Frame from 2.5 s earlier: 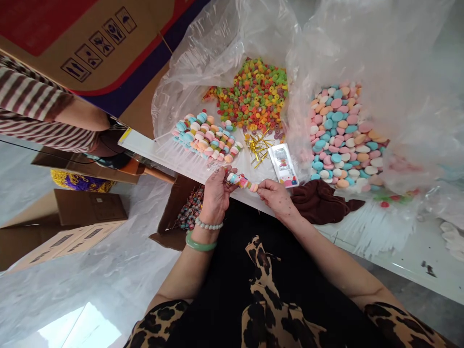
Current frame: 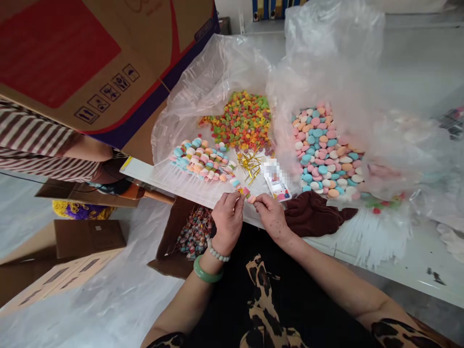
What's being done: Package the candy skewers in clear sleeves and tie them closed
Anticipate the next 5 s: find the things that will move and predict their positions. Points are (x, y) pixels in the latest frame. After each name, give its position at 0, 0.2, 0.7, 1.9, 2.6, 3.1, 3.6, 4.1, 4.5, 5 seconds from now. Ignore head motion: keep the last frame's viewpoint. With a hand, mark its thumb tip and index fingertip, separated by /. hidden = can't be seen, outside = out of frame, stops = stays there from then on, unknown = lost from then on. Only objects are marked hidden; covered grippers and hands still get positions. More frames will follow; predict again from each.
pastel candy skewer: (242, 190) (245, 190) (249, 192) (238, 193) (243, 191) (249, 188) (257, 189) (253, 186) (246, 186) (244, 188)
clear printed sleeve: (234, 183) (238, 183) hidden (232, 187) (236, 187) (245, 183) (250, 183) (249, 180) (241, 181) (239, 184)
right hand: (256, 202)/(254, 206) (258, 202)/(251, 203) (258, 207)/(257, 205) (255, 210)/(253, 212) (259, 205)/(256, 209) (260, 204)/(259, 208) (273, 204)/(270, 209) (263, 200)/(264, 203) (256, 195)/(256, 198) (253, 197)/(259, 205)

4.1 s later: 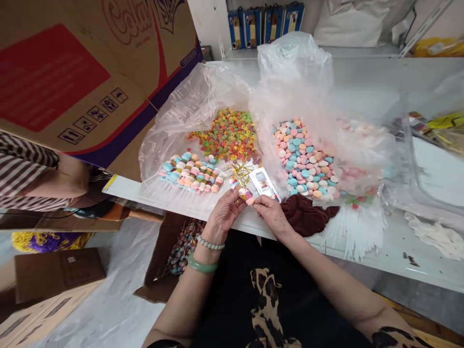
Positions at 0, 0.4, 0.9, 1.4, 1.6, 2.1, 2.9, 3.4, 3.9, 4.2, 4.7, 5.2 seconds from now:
pastel candy skewer: (243, 193) (237, 194) (235, 197) (237, 197) (232, 195) (237, 195) (226, 192) (218, 195) (223, 195) (227, 194) (225, 197) (220, 202)
clear printed sleeve: (239, 189) (232, 190) (230, 193) (233, 194) (229, 194) (232, 192) (224, 191) (217, 195) (222, 193) (227, 193) (224, 196) (218, 201)
left hand: (238, 187)/(240, 187) (242, 194)/(242, 196) (228, 185)/(230, 186) (231, 187)/(236, 189) (226, 186)/(230, 188) (233, 191)/(237, 189) (236, 191)/(233, 189) (239, 198)/(238, 198) (236, 200)/(237, 199) (234, 196)/(243, 200) (238, 200)/(242, 207) (234, 199)/(241, 197)
right hand: (254, 206)/(255, 209) (247, 202)/(246, 205) (244, 204)/(250, 212) (246, 202)/(249, 211) (245, 208)/(247, 212) (244, 201)/(243, 202) (247, 207)/(247, 213) (244, 207)/(243, 214) (235, 211)/(232, 210) (239, 212)/(241, 218) (238, 214)/(240, 216) (234, 210)/(233, 215)

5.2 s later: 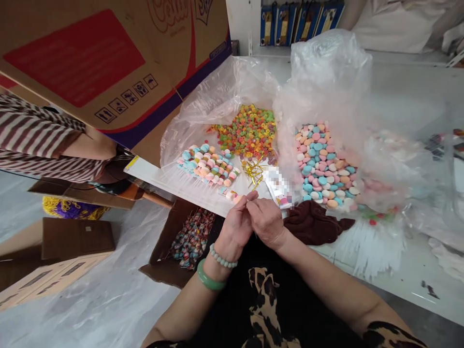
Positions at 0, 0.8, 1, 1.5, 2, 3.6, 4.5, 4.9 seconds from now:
pastel candy skewer: (233, 196) (265, 198) (241, 190) (227, 186) (253, 187) (282, 249) (244, 267) (258, 251)
clear printed sleeve: (231, 195) (267, 196) (242, 188) (228, 184) (254, 186) (282, 249) (243, 265) (258, 251)
gold twist tie: hidden hidden hidden (253, 177) (255, 195) hidden (243, 239) (244, 237)
left hand: (248, 195)/(254, 194) (258, 212)/(257, 217) (239, 204)/(241, 210) (226, 198)/(227, 205) (255, 195)/(251, 203) (259, 243)/(251, 240) (245, 231)/(253, 252) (245, 241)/(240, 245)
right hand: (246, 206)/(244, 211) (259, 197)/(263, 197) (264, 186)/(259, 191) (257, 182)/(255, 186) (259, 189)/(262, 189) (258, 238)/(250, 234) (245, 241)/(251, 245) (243, 240)/(247, 246)

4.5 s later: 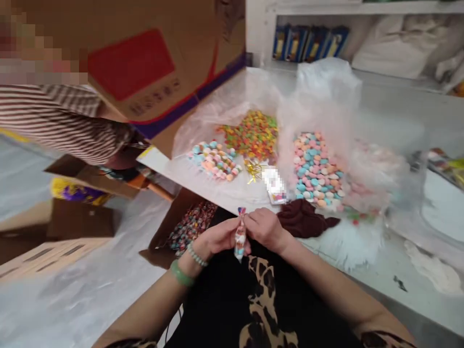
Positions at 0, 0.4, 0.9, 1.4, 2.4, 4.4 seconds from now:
pastel candy skewer: (240, 243) (253, 236) hidden hidden hidden hidden
clear printed sleeve: (240, 241) (253, 236) hidden hidden hidden hidden
clear printed sleeve: hidden (275, 182) (275, 180) (293, 175) (199, 189) (235, 153)
pastel candy skewer: (233, 173) (233, 173) (233, 173) (233, 173) (234, 172) (262, 168)
left hand: (244, 212)/(249, 233) (242, 225)/(238, 229) (218, 213)/(219, 212) (270, 201)/(267, 207) (208, 186)/(207, 187) (249, 150)/(245, 153)
right hand: (243, 222)/(248, 227) (241, 225)/(244, 231) (284, 190)/(288, 182) (305, 186)/(302, 184) (224, 186)/(222, 185) (268, 185)/(267, 186)

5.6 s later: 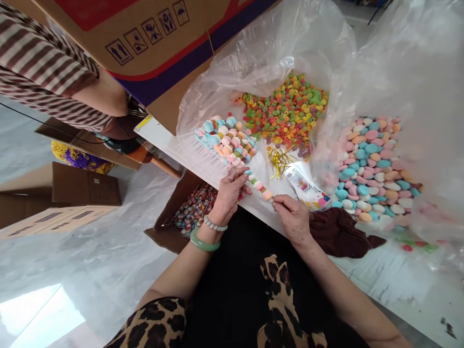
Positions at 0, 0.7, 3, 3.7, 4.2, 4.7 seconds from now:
clear printed sleeve: (236, 178) (248, 184) (335, 207) (333, 198) (315, 209) hidden
pastel candy skewer: (257, 185) (262, 188) (420, 254) (405, 213) (336, 204) (348, 215)
left hand: (249, 173)/(249, 170) (256, 177)/(256, 175) (336, 245)/(332, 234) (336, 210)/(332, 198) (330, 202)/(323, 195) unknown
right hand: (274, 203)/(271, 205) (274, 200)/(269, 202) (406, 263)/(399, 266) (366, 228)/(359, 225) (316, 221)/(315, 220) (329, 232)/(326, 219)

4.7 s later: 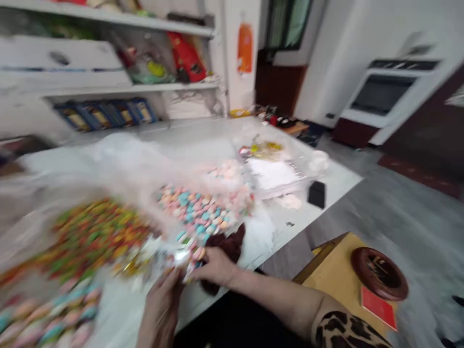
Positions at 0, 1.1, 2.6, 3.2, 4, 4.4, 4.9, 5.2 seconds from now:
clear printed sleeve: hidden (116, 303) (119, 291) (121, 288) (107, 302) (112, 301) (110, 302) (124, 297)
pastel candy skewer: (192, 249) (164, 271) (155, 272) (158, 273) (156, 283) (157, 283) (150, 293) (151, 290)
right hand: (184, 281)/(188, 267) (169, 292)/(182, 290) (173, 281)/(184, 288) (178, 278)/(177, 283) (177, 283)/(176, 289) (175, 286)/(178, 292) (175, 290)/(175, 295) (170, 293)/(177, 296)

